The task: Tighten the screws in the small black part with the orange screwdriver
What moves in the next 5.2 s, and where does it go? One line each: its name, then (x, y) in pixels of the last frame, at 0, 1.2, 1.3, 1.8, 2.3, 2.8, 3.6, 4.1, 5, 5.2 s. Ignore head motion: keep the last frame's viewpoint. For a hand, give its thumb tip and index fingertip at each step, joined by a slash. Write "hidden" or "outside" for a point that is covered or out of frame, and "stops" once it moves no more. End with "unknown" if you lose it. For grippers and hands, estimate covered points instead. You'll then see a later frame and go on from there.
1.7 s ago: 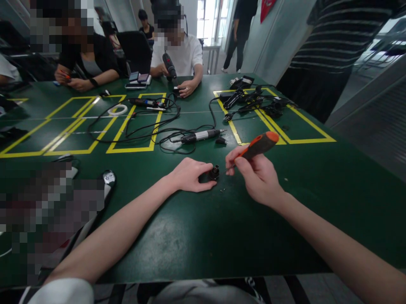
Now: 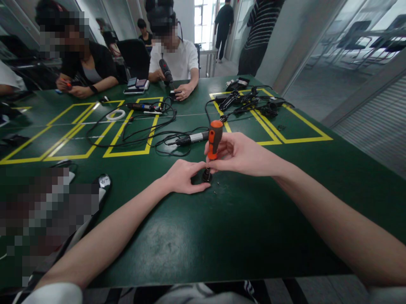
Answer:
orange and black screwdriver: (214, 142) (216, 145) (214, 142) (221, 141) (219, 145) stops
left hand: (208, 184)/(206, 175) (209, 184)/(199, 180) stops
right hand: (207, 171)/(208, 158) (208, 166)/(207, 162) (210, 164)/(204, 157) (203, 153)/(210, 158) (211, 167)/(206, 158) (211, 167)/(207, 161) (211, 165)/(206, 161) (212, 167)/(208, 161) (211, 166)/(208, 161) (211, 170)/(206, 159)

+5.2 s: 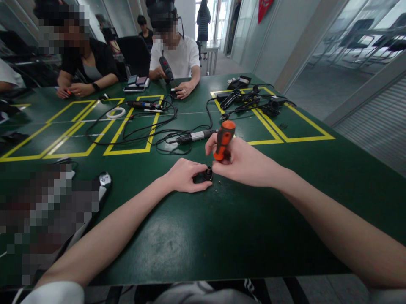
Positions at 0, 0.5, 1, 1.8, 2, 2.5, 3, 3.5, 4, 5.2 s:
orange and black screwdriver: (223, 143) (231, 148) (224, 144) (227, 145) (231, 147) (229, 148) (225, 145) (225, 146) (235, 148) (221, 142)

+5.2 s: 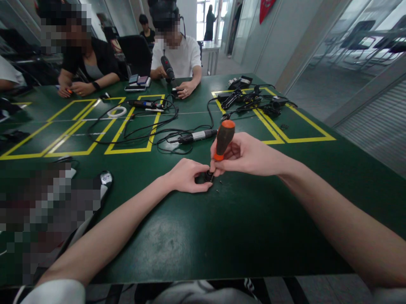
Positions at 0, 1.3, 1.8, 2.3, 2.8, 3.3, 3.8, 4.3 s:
orange and black screwdriver: (223, 142) (220, 148) (224, 144) (221, 146) (219, 157) (216, 143) (216, 146) (212, 142)
left hand: (210, 185)/(205, 181) (209, 185)/(205, 181) (210, 186)/(203, 179) (221, 139)/(231, 109) (248, 151)/(228, 145) (224, 108)/(231, 140) (234, 122)/(226, 142) (234, 122)/(221, 139)
right hand: (213, 175)/(215, 162) (213, 169)/(211, 167) (216, 166)/(213, 168) (213, 167)/(211, 168) (213, 183)/(203, 172) (213, 182)/(207, 172) stops

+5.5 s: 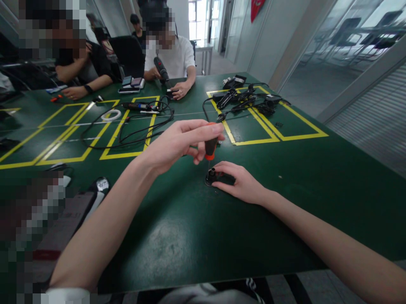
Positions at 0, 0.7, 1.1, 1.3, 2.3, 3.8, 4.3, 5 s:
orange and black screwdriver: (211, 144) (208, 147) (200, 144) (201, 144) (209, 146) (213, 144) (217, 142) (215, 142)
left hand: (229, 123)/(223, 141) (228, 132)/(212, 141) (232, 132)/(219, 123) (237, 127)/(213, 146) (213, 153)/(237, 129) (220, 154)/(247, 122) (219, 150)/(255, 117) (219, 148)/(246, 123)

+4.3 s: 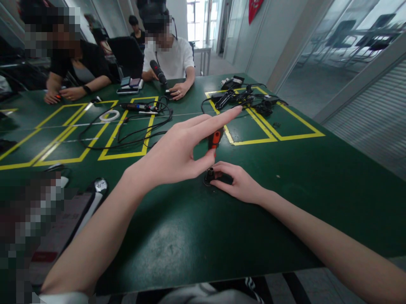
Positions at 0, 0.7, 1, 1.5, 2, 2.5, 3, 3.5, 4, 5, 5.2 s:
orange and black screwdriver: (214, 142) (213, 142) (205, 143) (207, 146) (210, 146) (210, 145) (211, 146) (213, 143) (212, 146) (209, 145) (211, 142)
left hand: (216, 150)/(251, 116) (217, 147)/(242, 123) (217, 147)/(237, 128) (214, 149)/(241, 128) (214, 151)/(245, 130) (217, 153)/(247, 124) (216, 152)/(250, 124) (222, 152)/(252, 121) (229, 134)/(233, 141) (227, 129)/(219, 134) (218, 112)/(224, 133)

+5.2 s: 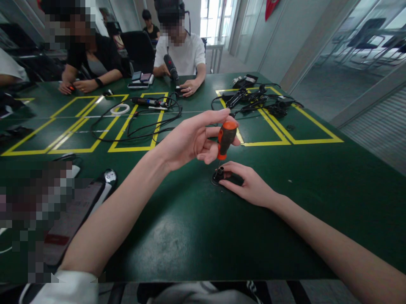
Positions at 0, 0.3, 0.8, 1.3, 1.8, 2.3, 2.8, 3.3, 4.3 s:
left hand: (238, 109)/(239, 131) (240, 118)/(246, 132) (240, 130)/(237, 127) (239, 121)/(237, 125) (238, 119)/(239, 130) (242, 118)/(236, 134) (241, 121)/(234, 136) (244, 130)/(245, 134) (243, 132)/(231, 131)

